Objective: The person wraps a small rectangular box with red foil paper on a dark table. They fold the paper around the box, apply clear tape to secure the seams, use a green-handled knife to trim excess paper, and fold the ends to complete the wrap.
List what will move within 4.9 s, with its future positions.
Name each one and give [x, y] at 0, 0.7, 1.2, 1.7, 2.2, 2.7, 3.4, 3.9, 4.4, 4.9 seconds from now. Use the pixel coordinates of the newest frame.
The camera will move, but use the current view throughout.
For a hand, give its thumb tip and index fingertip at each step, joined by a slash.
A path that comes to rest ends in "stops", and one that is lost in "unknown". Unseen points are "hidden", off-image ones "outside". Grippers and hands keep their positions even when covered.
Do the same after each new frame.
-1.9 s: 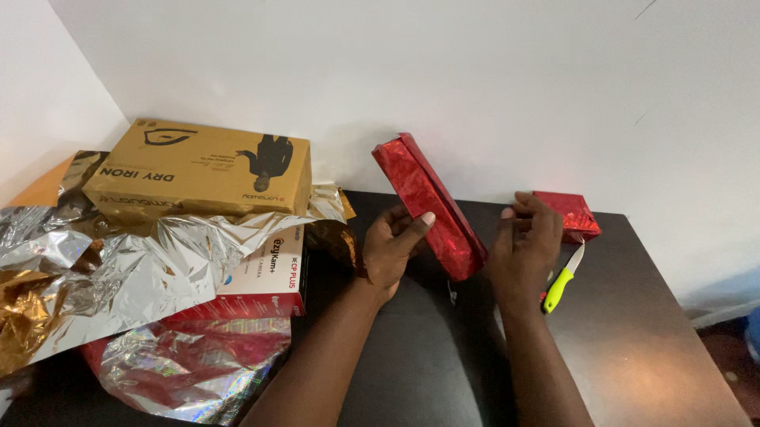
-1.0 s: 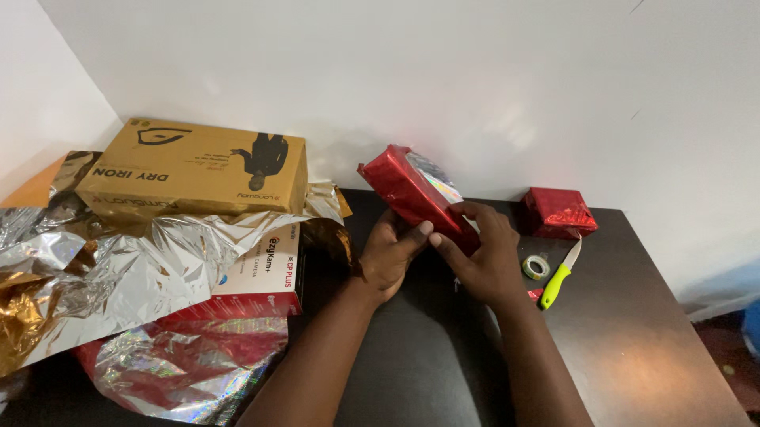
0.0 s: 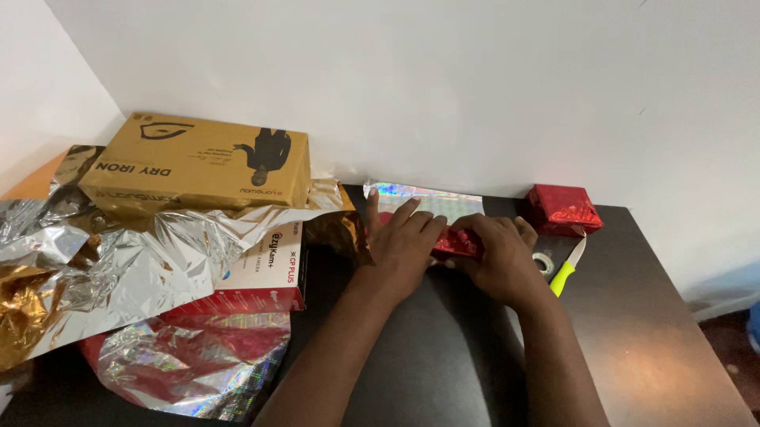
long box wrapped in red foil: [442, 240] [439, 251] [433, 278] [424, 283] [419, 284] [419, 286] [422, 286] [429, 277] [435, 259] [434, 256]
left hand: [431, 258]/[442, 218] [428, 274]/[437, 236] [415, 294]/[438, 259] [414, 285]/[438, 269] [411, 316]/[428, 273] [413, 318]/[428, 272] [415, 327]/[431, 277] [424, 305]/[423, 268] [429, 270]/[421, 266] [429, 271]/[426, 254]
right hand: [447, 264]/[459, 228] [443, 284]/[456, 231] [456, 245]/[472, 222] [452, 246]/[474, 228] [457, 247]/[466, 240] [458, 238]/[466, 244] [454, 240]/[467, 234] [446, 236]/[458, 226] [456, 233]/[451, 229] [462, 232]/[452, 225]

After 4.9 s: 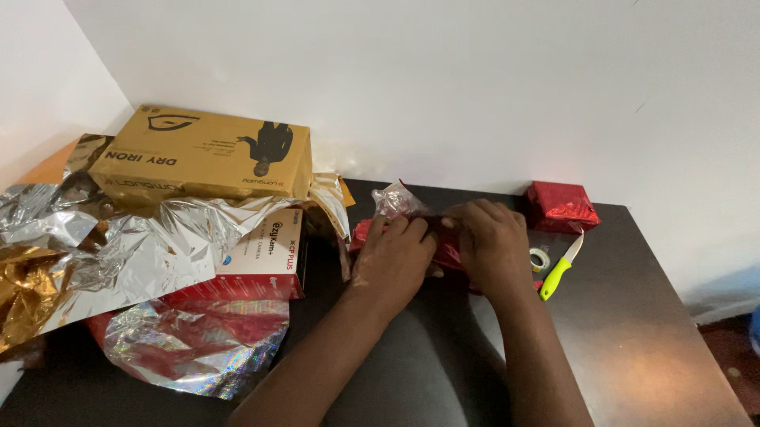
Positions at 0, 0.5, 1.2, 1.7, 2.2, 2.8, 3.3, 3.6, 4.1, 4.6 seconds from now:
long box wrapped in red foil: [432, 247] [431, 246] [429, 246] [432, 238] [436, 216] [429, 217] [429, 218] [431, 215] stops
left hand: [428, 262]/[426, 245] [439, 267]/[430, 239] [421, 255]/[424, 205] [416, 244]/[416, 234] [403, 223]/[385, 203] [382, 187]/[380, 163] [383, 187]/[387, 159] [367, 196]/[387, 183] [362, 174]/[360, 168] [392, 233]/[385, 178]
right hand: [459, 223]/[449, 216] [456, 223]/[448, 215] [451, 252]/[443, 246] [453, 266]/[451, 237] [462, 222]/[452, 214] stops

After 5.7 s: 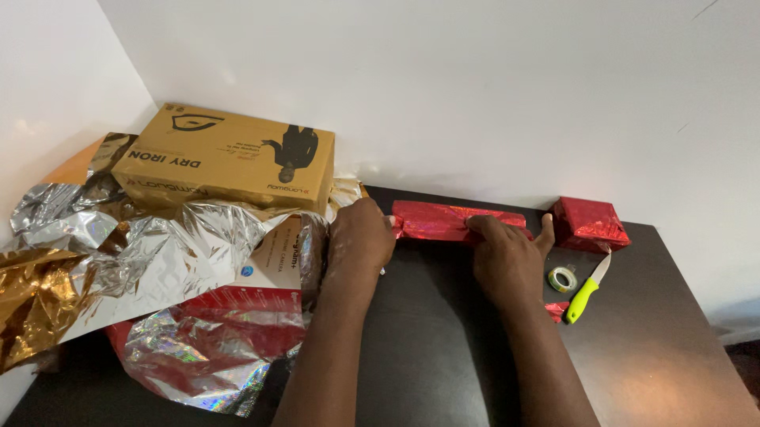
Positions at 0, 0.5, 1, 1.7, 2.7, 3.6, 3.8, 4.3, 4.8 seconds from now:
left hand: [390, 218]/[378, 225] [378, 211]/[378, 168] [440, 216]/[443, 208] [452, 232]/[458, 234] [454, 231]/[461, 232] [437, 230]/[436, 222] [435, 234]/[435, 219] [430, 241]/[430, 224] [434, 223]/[443, 187]
right hand: [491, 242]/[473, 224] [487, 242]/[471, 225] [488, 236]/[471, 224] [502, 239]/[495, 230] [488, 232]/[489, 225] [487, 231]/[492, 226] [487, 234]/[494, 226] [474, 252]/[497, 218] [469, 246]/[490, 227]

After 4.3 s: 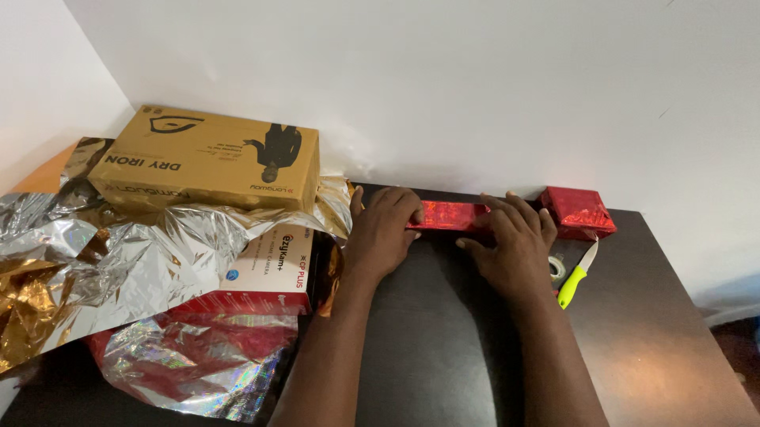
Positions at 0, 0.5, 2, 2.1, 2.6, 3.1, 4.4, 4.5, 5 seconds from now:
long box wrapped in red foil: [446, 217] [446, 204] [439, 223] [438, 223] [444, 229] [464, 213] [456, 219] [453, 219] [448, 218]
left hand: [416, 235]/[415, 218] [419, 217]/[426, 180] [442, 211]/[427, 212] [442, 211]/[426, 213] [452, 215]/[436, 216] [469, 242]/[463, 225] [449, 242]/[445, 222] [445, 242]/[442, 222] [438, 238]/[437, 224]
right hand: [460, 245]/[482, 210] [455, 238]/[475, 219] [470, 213]/[464, 231] [465, 220]/[458, 229] [465, 226]/[471, 229] [474, 223]/[487, 235] [482, 220]/[498, 218] [472, 233]/[477, 215] [454, 237]/[456, 225]

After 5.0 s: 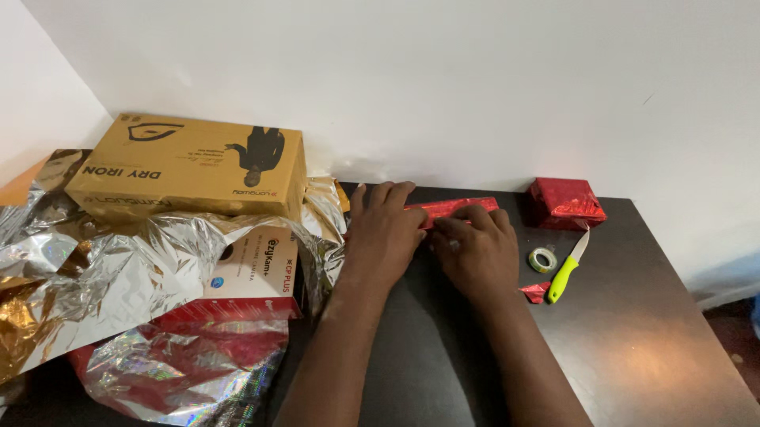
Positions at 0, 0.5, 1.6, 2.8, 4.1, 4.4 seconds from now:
small roll of clear tape: [541, 260] [541, 260] [517, 201] [439, 191] stops
left hand: [421, 236]/[419, 223] [422, 234]/[426, 219] [427, 236]/[426, 217] [423, 220]/[417, 197] [422, 210]/[417, 204] [420, 210]/[416, 205]
right hand: [436, 235]/[438, 223] [441, 229]/[435, 220] [510, 211]/[524, 195] [440, 209]/[445, 194] stops

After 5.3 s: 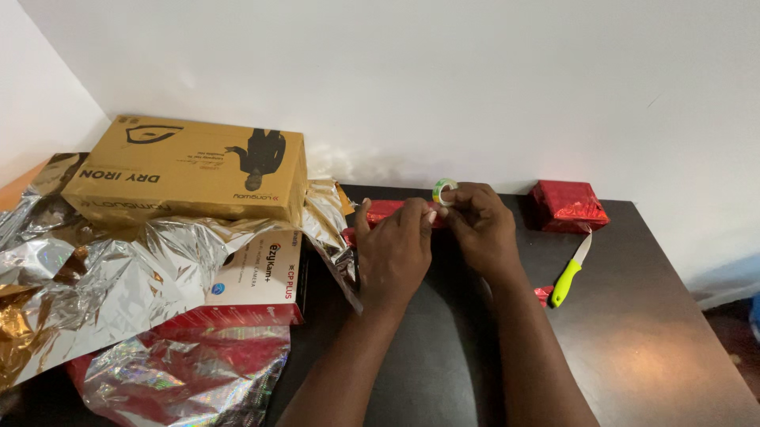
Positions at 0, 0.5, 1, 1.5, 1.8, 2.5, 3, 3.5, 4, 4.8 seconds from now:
small roll of clear tape: [444, 192] [445, 192] [436, 194] [428, 199] [427, 200] [427, 202] [431, 199] stops
left hand: [432, 212]/[422, 209] [429, 220]/[423, 210] [432, 224]/[425, 221] [433, 227]/[431, 216] [434, 231]/[432, 215] [434, 234]/[434, 216] [431, 231]/[431, 226] [427, 229]/[432, 224] [429, 230]/[430, 228] [421, 237]/[428, 210]
right hand: [443, 210]/[446, 197] [449, 205]/[448, 192] [439, 207]/[437, 191] [440, 212]/[436, 200] [440, 214]/[437, 202] [437, 216]/[436, 205] [435, 212]/[440, 193] [437, 210]/[431, 186] [439, 205]/[431, 189] [434, 200]/[431, 181]

